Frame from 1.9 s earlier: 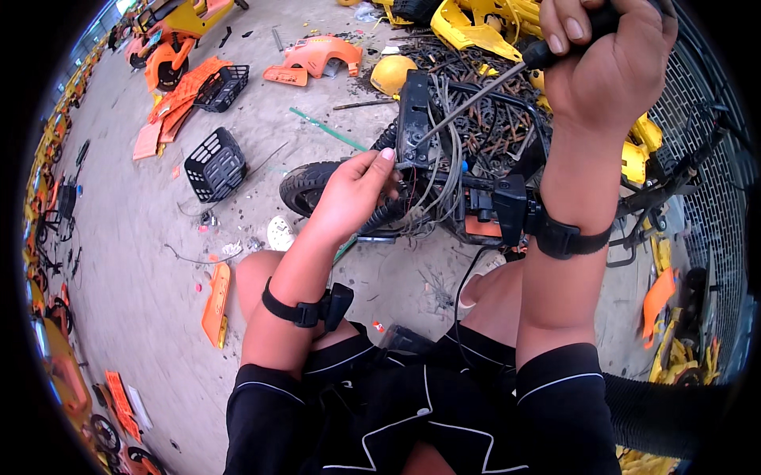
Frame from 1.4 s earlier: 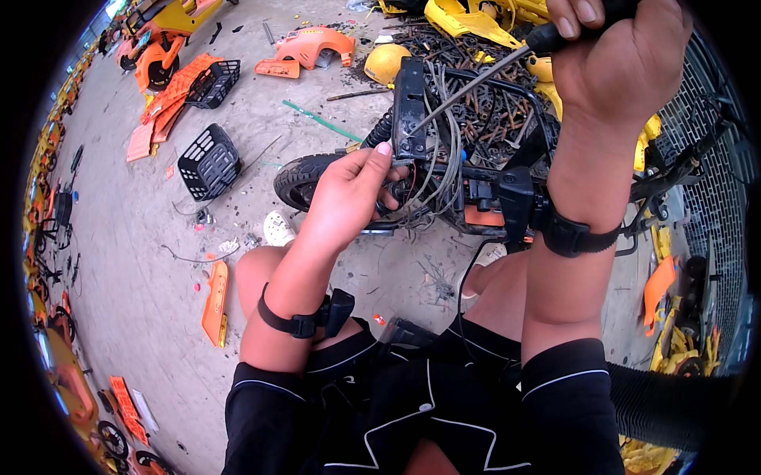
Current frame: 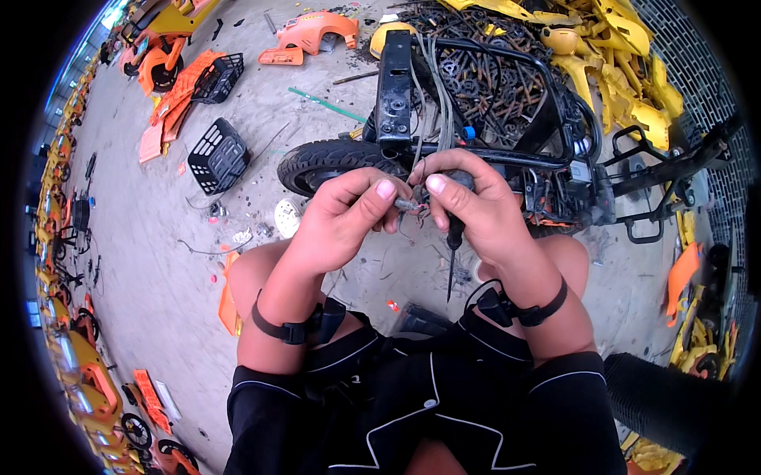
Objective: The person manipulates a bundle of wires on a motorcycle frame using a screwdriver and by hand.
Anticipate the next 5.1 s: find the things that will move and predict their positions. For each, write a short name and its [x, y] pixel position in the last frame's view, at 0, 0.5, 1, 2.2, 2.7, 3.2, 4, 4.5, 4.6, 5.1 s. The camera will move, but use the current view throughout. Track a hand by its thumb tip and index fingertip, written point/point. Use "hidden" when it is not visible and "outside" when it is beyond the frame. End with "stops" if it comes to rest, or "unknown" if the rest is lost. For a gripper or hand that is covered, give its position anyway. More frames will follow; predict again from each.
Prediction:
long black-handled screwdriver: [455, 233] [469, 230] [465, 210] [441, 208] [449, 233] [467, 233] [676, 165] [585, 135] [579, 123] [552, 115]
thin red wire: [421, 210] [433, 209] [425, 227] hidden hidden hidden [381, 140] [402, 156] [401, 153] [415, 156]
small grey wire connector: [404, 204] [409, 189] [412, 190] [315, 149] hidden hidden hidden hidden hidden hidden
left hand: [389, 186]/[406, 198] [395, 166]/[400, 183] [406, 167]/[410, 180] [334, 152]/[332, 159] [408, 213]/[404, 204] [432, 219]/[424, 213] [388, 159]/[386, 170] [402, 174]/[398, 182] [403, 174]/[400, 181] [415, 178]/[409, 184]
right hand: [433, 177]/[421, 170] [437, 184]/[428, 185] [428, 204]/[423, 207] [406, 209]/[408, 211] [420, 188]/[417, 190] [443, 182]/[439, 184] unknown

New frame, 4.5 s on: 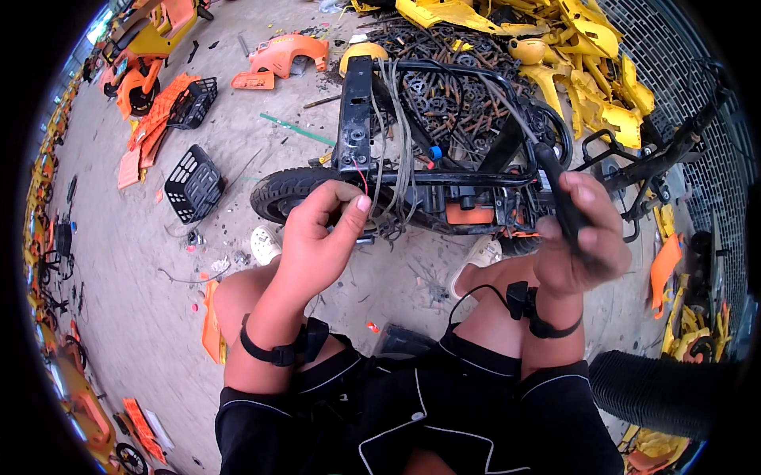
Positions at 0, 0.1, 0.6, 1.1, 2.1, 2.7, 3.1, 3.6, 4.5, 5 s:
long black-handled screwdriver: [542, 152] [536, 140] [511, 131] [513, 138] stops
thin red wire: [364, 184] [363, 181] [376, 183] [379, 195] [392, 210] [399, 207] [402, 212] [405, 210] [399, 232] [395, 237]
left hand: [364, 202]/[361, 210] [366, 201]/[364, 208] [376, 206]/[372, 211] [378, 216]/[381, 219] [387, 227]/[388, 230] [394, 231]/[393, 233] [395, 230]/[394, 234] [397, 230]/[394, 234] [396, 225]/[401, 209] [392, 221]/[392, 215]
right hand: [534, 224]/[580, 231] [520, 213]/[560, 221] [506, 188]/[505, 181] [482, 273]/[493, 232] [397, 224]/[393, 208] [401, 213]/[394, 204] [407, 209]/[399, 204] [413, 207]/[403, 198] [403, 224]/[399, 231] [397, 231]/[391, 233]

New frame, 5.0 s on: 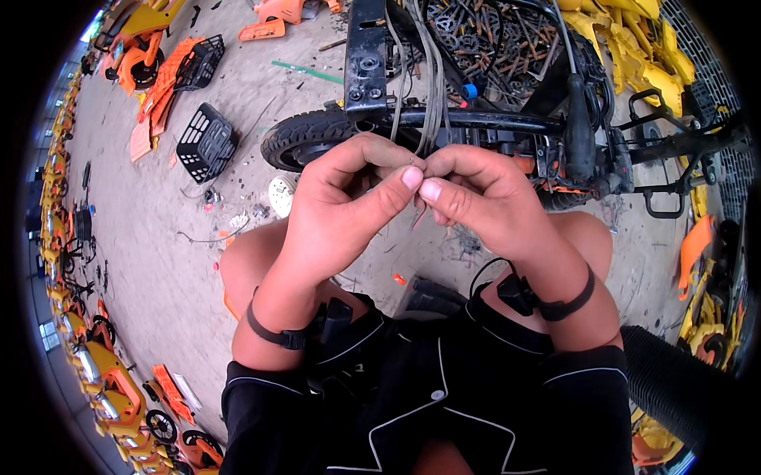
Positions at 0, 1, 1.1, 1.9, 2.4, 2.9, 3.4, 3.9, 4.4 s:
thin red wire: [422, 199] [422, 199] [422, 199] [420, 201] [418, 201] [419, 198] [418, 196] [449, 185] [526, 237]
left hand: [418, 179]/[418, 170] [416, 179]/[417, 165] [418, 177]/[417, 166] [417, 182]/[411, 176] [417, 178]/[415, 169] [415, 175]/[412, 171] [410, 172]/[407, 168] [344, 129]/[354, 128] [137, 151]/[145, 149]
right hand: [425, 192]/[417, 193] [423, 189]/[418, 191] [425, 189]/[417, 190] [418, 194]/[418, 193] [421, 190]/[418, 194] [422, 188]/[419, 192] [422, 188]/[418, 185] [473, 159]/[459, 150] [666, 189]/[643, 156]

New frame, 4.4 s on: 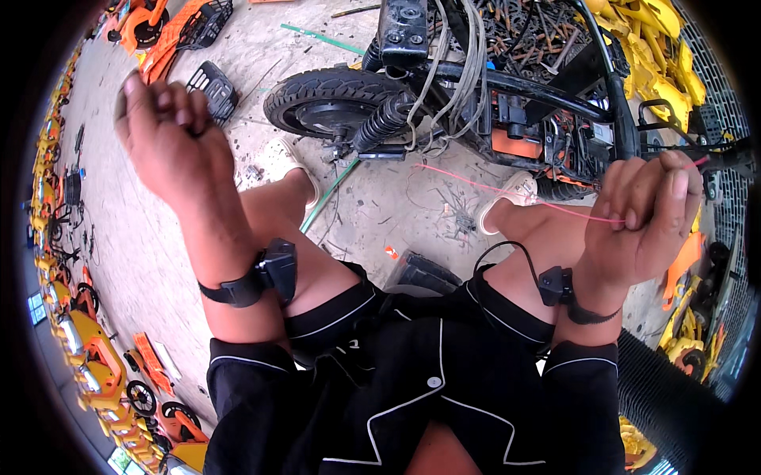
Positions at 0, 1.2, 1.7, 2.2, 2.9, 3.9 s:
thin red wire: [553, 207] hidden hidden hidden [495, 233] hidden
left hand: [140, 80]/[148, 78] [150, 138]/[155, 133] [132, 137]/[135, 134] [159, 96]/[165, 95] [323, 112]/[333, 115] [452, 99]/[452, 105]

